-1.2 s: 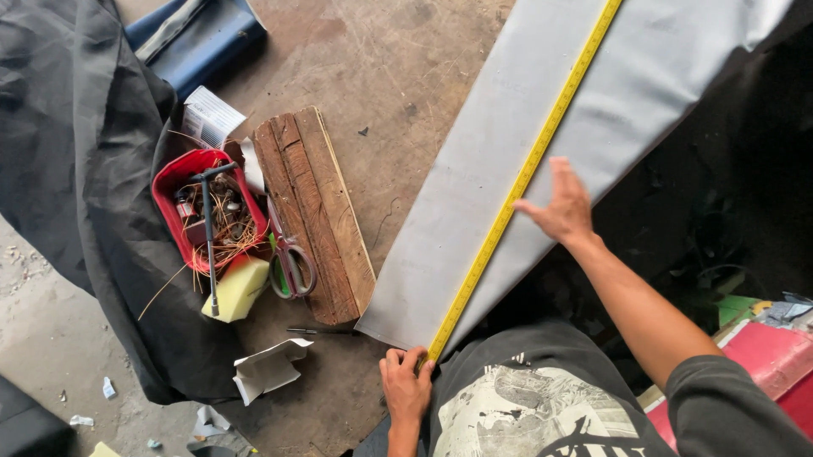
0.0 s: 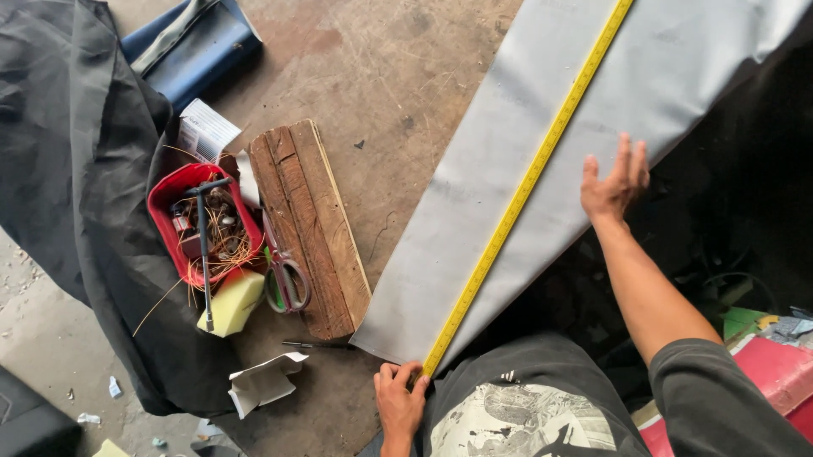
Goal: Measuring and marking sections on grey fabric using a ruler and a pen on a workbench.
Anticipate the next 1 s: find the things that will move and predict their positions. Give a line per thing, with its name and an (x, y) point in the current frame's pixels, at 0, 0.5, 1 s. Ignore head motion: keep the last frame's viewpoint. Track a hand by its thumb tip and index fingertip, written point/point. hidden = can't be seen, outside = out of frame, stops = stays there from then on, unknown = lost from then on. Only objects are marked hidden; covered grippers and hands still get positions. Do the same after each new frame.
right hand: (591, 160)/(624, 137) (545, 157)/(567, 124) (544, 157)/(565, 123)

